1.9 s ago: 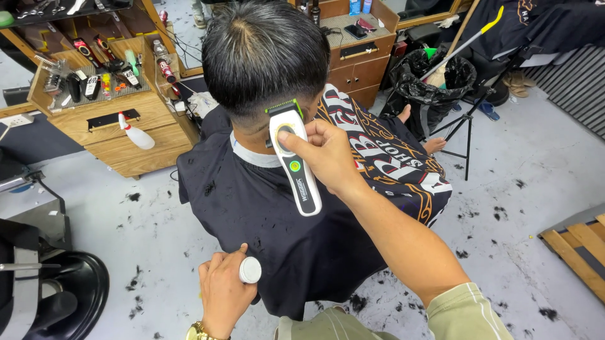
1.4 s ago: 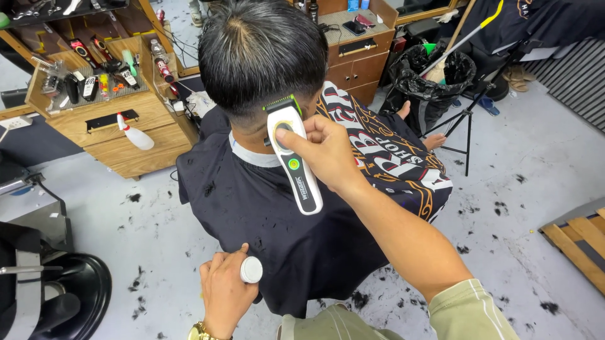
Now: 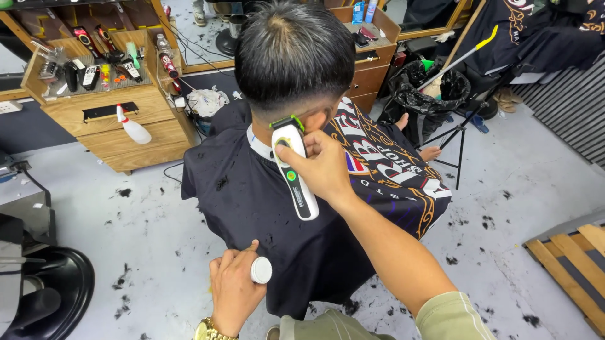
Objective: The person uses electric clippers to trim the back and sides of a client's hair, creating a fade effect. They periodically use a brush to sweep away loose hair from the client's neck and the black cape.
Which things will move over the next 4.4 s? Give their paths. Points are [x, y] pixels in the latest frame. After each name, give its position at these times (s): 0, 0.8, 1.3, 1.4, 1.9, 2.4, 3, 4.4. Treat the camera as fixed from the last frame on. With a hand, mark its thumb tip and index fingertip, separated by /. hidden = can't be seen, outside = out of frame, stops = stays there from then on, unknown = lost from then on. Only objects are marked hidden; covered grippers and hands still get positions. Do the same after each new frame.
white electric hair clippers with green guard: [293, 168] [290, 159] [294, 163] [294, 161] [295, 155] [304, 165] [304, 159] [311, 158]
right hand: [278, 150]/[297, 153] [277, 140]/[294, 143] [279, 142]/[296, 146] [281, 141]/[297, 146] [282, 135]/[299, 141] [289, 141]/[303, 146] [287, 138]/[303, 145] [298, 138]/[311, 144]

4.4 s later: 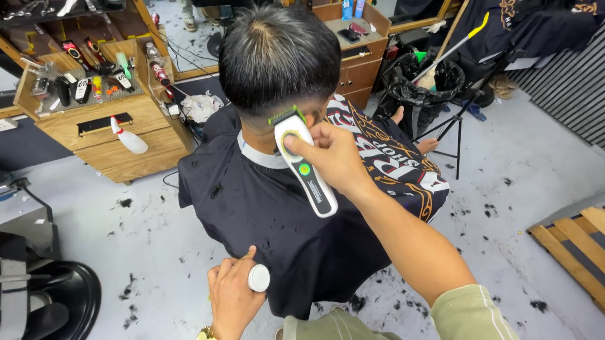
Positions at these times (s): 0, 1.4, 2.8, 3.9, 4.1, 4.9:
white electric hair clippers with green guard: [302, 162] [311, 157] [313, 153] [319, 159] [322, 149] [332, 150]
right hand: [287, 143]/[302, 148] [300, 132]/[309, 141] [307, 128]/[311, 139] [317, 129]/[314, 139] [321, 126]/[318, 135] [332, 122]/[317, 132]

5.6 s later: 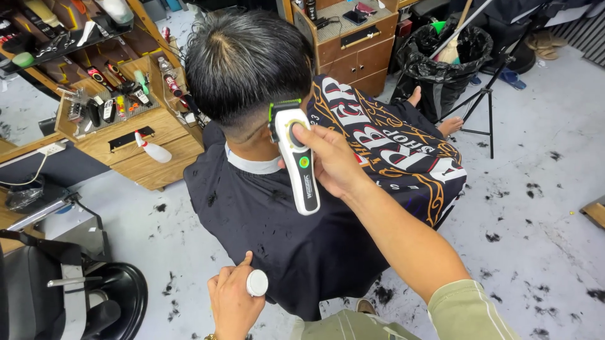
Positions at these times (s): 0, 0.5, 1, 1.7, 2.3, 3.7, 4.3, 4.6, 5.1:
white electric hair clippers with green guard: [299, 157] [298, 158] [333, 144] [336, 141] [336, 143] [328, 142] stops
right hand: [295, 129]/[284, 138] [294, 135]/[286, 140] [321, 127]/[324, 137] [322, 123]/[326, 133] [321, 123]/[323, 134] [315, 125]/[313, 125] stops

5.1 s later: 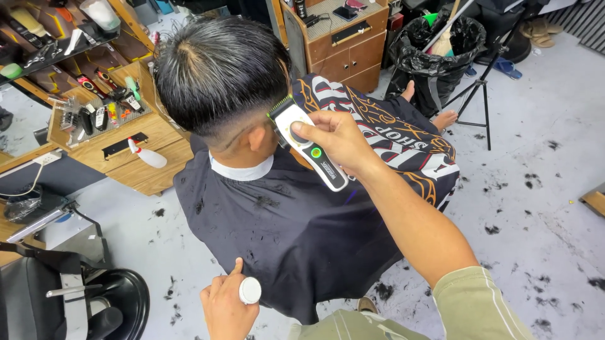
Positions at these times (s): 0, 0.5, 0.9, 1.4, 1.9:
white electric hair clippers with green guard: [308, 144] [303, 147] [303, 153] [295, 151] [289, 155]
right hand: [295, 128]/[293, 128] [289, 130]/[288, 129] [288, 131]/[294, 140] [283, 131]/[288, 139] [275, 133]/[286, 142]

